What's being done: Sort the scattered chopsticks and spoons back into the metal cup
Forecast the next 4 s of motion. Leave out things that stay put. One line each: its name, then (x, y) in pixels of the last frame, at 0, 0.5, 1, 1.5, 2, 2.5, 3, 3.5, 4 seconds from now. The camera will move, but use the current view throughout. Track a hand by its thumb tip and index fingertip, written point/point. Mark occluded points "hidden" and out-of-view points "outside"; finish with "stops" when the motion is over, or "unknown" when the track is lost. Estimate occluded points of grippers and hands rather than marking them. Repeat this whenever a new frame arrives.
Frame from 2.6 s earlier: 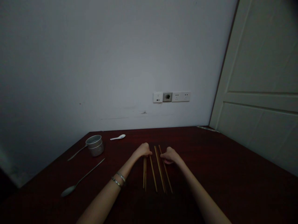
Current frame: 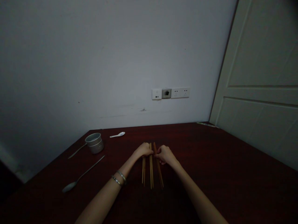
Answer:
left hand: (151, 153)/(150, 155) (147, 149)/(145, 152) (146, 151)/(143, 154) (147, 153)/(145, 155) (147, 150)/(146, 152) (152, 152)/(150, 151) (152, 153)/(150, 151) (144, 135)/(142, 141) (95, 162)/(95, 161)
right hand: (156, 156)/(157, 153) (154, 156)/(156, 155) (154, 156)/(156, 155) (154, 156)/(156, 155) (153, 156)/(156, 156) (154, 157)/(155, 155) (153, 156)/(155, 156) (155, 151)/(157, 154) (153, 151)/(153, 154)

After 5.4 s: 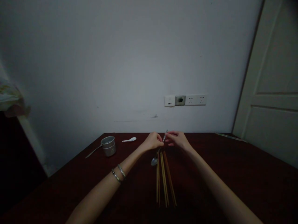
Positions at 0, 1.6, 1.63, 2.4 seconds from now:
long-handled metal spoon: (160, 149) (173, 169) stops
left hand: (161, 145)/(162, 145) (152, 147)/(154, 149) stops

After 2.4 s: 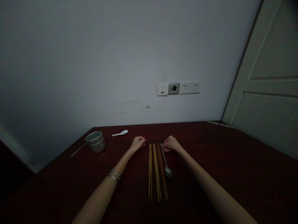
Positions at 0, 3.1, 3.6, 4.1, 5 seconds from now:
shorter metal spoon: (81, 147) (82, 148) (83, 128) (84, 104) (156, 124)
left hand: (144, 140)/(146, 142) (82, 149)/(81, 149) unknown

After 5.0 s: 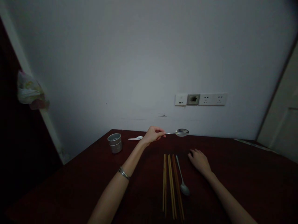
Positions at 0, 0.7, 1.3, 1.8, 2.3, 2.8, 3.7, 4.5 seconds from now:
shorter metal spoon: (175, 133) (180, 158) (177, 158) (172, 156) (172, 158) (189, 169) (188, 174) (187, 173)
left hand: (166, 133)/(166, 136) (170, 152)/(170, 153) (171, 142)/(171, 144) (170, 136)/(169, 137) (171, 136)/(170, 139) (160, 141)/(161, 145) (158, 143)/(161, 147) (158, 144)/(161, 148)
right hand: (191, 154)/(191, 151) (175, 151)/(174, 153) (173, 155)/(173, 156) (169, 151)/(170, 153) (170, 149)/(171, 151) (187, 159)/(187, 161) (184, 166)/(187, 168) (183, 165)/(186, 167)

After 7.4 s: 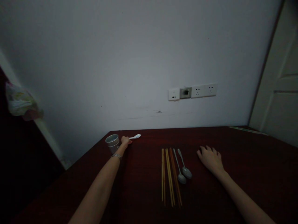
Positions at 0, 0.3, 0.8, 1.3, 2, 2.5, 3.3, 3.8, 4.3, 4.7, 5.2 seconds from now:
white ceramic soup spoon: (135, 137) (135, 137) (148, 127) (162, 137) (169, 148) (172, 151) (188, 153) (188, 156) stops
left hand: (128, 137)/(130, 138) (128, 136)/(130, 137) (139, 121)/(142, 123) (161, 119)/(163, 125) (170, 127)/(173, 134) (173, 130)/(176, 137) (147, 134)/(151, 138) (148, 135)/(152, 139) stops
right hand: (199, 152)/(201, 149) (199, 151)/(201, 149) (199, 151)/(201, 149) (199, 151)/(201, 148) (185, 140)/(184, 140) (173, 144)/(172, 145) (187, 149)/(188, 152) (186, 150)/(187, 154) stops

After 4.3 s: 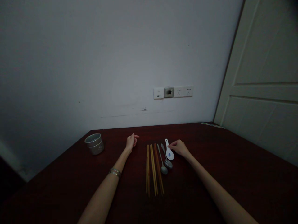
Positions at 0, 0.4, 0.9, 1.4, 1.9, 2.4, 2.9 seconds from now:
right hand: (169, 146)/(169, 148) (168, 146)/(169, 148) (169, 146)/(169, 148) (168, 147)/(169, 149) (169, 147)/(169, 148) (169, 147)/(170, 149) (178, 141)/(178, 140)

